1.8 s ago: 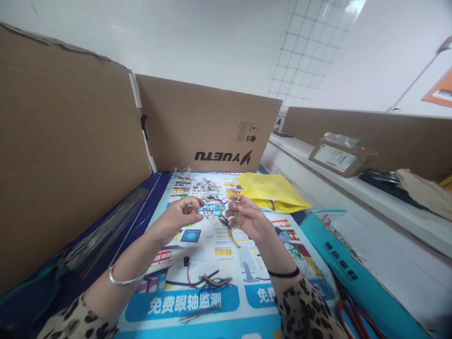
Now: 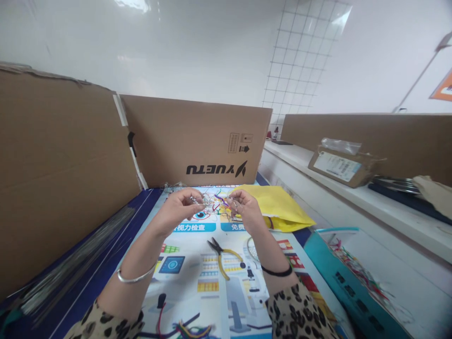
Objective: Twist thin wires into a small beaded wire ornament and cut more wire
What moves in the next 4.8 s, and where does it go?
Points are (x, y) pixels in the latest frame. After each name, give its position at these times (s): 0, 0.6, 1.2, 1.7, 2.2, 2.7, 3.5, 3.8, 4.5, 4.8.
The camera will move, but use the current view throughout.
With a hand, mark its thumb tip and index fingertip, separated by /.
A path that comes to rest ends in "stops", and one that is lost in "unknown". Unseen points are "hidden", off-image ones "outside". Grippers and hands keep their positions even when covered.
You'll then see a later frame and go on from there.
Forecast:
right hand: (227, 199)/(232, 198) (235, 216)/(231, 188) (235, 208)/(234, 205) (234, 210)/(228, 200) (235, 213)/(228, 194) (230, 212)/(227, 196) (232, 215)/(227, 199) stops

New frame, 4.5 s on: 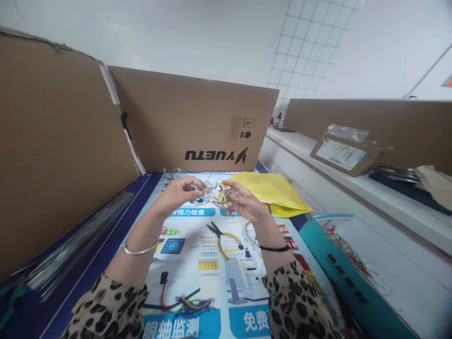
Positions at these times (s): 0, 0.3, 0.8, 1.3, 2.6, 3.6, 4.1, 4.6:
tangle of thin wires with colored pieces: (215, 195) (217, 194) (215, 194) (215, 195) (206, 196) (187, 201) (188, 201) (191, 199)
left hand: (205, 194)/(202, 192) (206, 196)/(203, 195) (203, 195)/(201, 194) (203, 199)/(200, 197) (194, 180)/(194, 191) (178, 171)/(183, 191) unknown
right hand: (233, 199)/(225, 183) (230, 199)/(225, 185) (230, 203)/(225, 187) (233, 205)/(228, 189) (218, 210)/(214, 187) (195, 211)/(192, 212) (188, 216)/(188, 209) (189, 225)/(195, 221)

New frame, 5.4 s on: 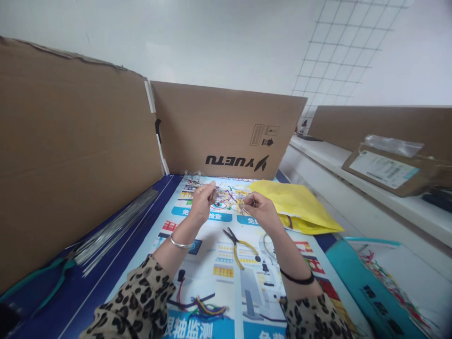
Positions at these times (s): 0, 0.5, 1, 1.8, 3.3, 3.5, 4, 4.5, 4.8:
tangle of thin wires with colored pieces: (227, 199) (239, 199) (247, 199) (244, 202) (241, 202) (242, 202) (244, 201) (241, 202) (241, 202)
left hand: (215, 183)/(207, 198) (229, 191)/(223, 200) (234, 196)/(229, 202) (232, 197)/(226, 199) (231, 198)/(225, 201) (230, 199)/(222, 202) (231, 204)/(224, 199) (235, 204)/(229, 204) (227, 199)/(222, 199)
right hand: (240, 205)/(247, 206) (253, 196)/(256, 199) (262, 198)/(264, 200) (268, 199)/(261, 208) (257, 208)/(258, 206) (261, 207)/(262, 206) (261, 202)/(264, 204) (247, 198)/(249, 203) (254, 199)/(257, 204)

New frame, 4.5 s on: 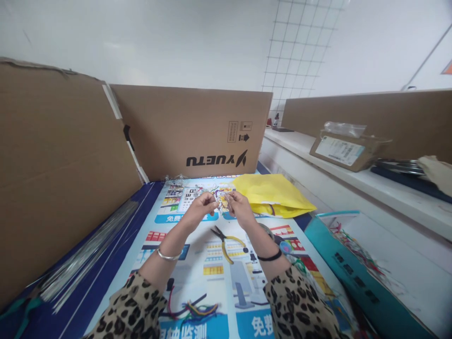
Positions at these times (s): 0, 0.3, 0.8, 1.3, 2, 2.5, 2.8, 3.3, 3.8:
right hand: (227, 194)/(230, 199) (234, 194)/(238, 198) (238, 193)/(232, 200) (233, 198)/(232, 201) (233, 197)/(227, 197) (232, 197)/(233, 199) (237, 193)/(239, 195) stops

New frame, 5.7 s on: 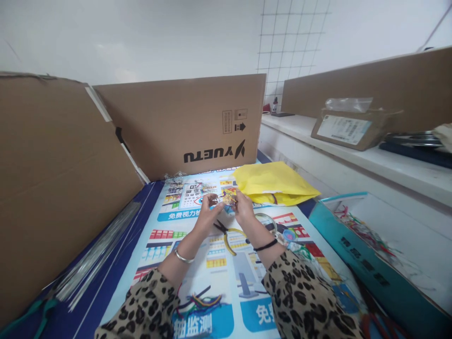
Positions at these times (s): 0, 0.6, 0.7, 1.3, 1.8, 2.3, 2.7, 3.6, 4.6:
tangle of thin wires with colored pieces: (227, 198) (223, 195) (224, 195) (224, 198) (225, 199) (226, 198) (227, 197) (214, 203) (214, 202)
right hand: (236, 188)/(236, 195) (236, 184)/(239, 192) (236, 184)/(238, 192) (234, 186)/(237, 196) (232, 186)/(234, 193) (234, 187)/(240, 195) (235, 182)/(242, 191) (212, 203)/(216, 200) (220, 196)/(222, 198)

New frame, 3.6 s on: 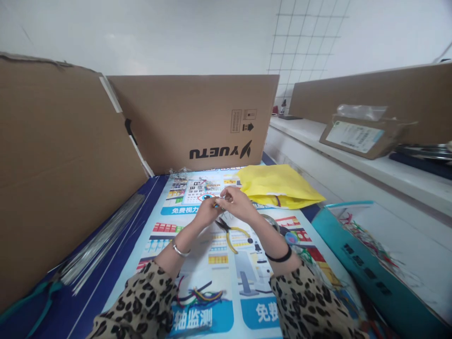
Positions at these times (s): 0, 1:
left hand: (225, 207)/(225, 208) (214, 194)/(215, 194)
right hand: (218, 200)/(222, 198) (225, 195)/(227, 196)

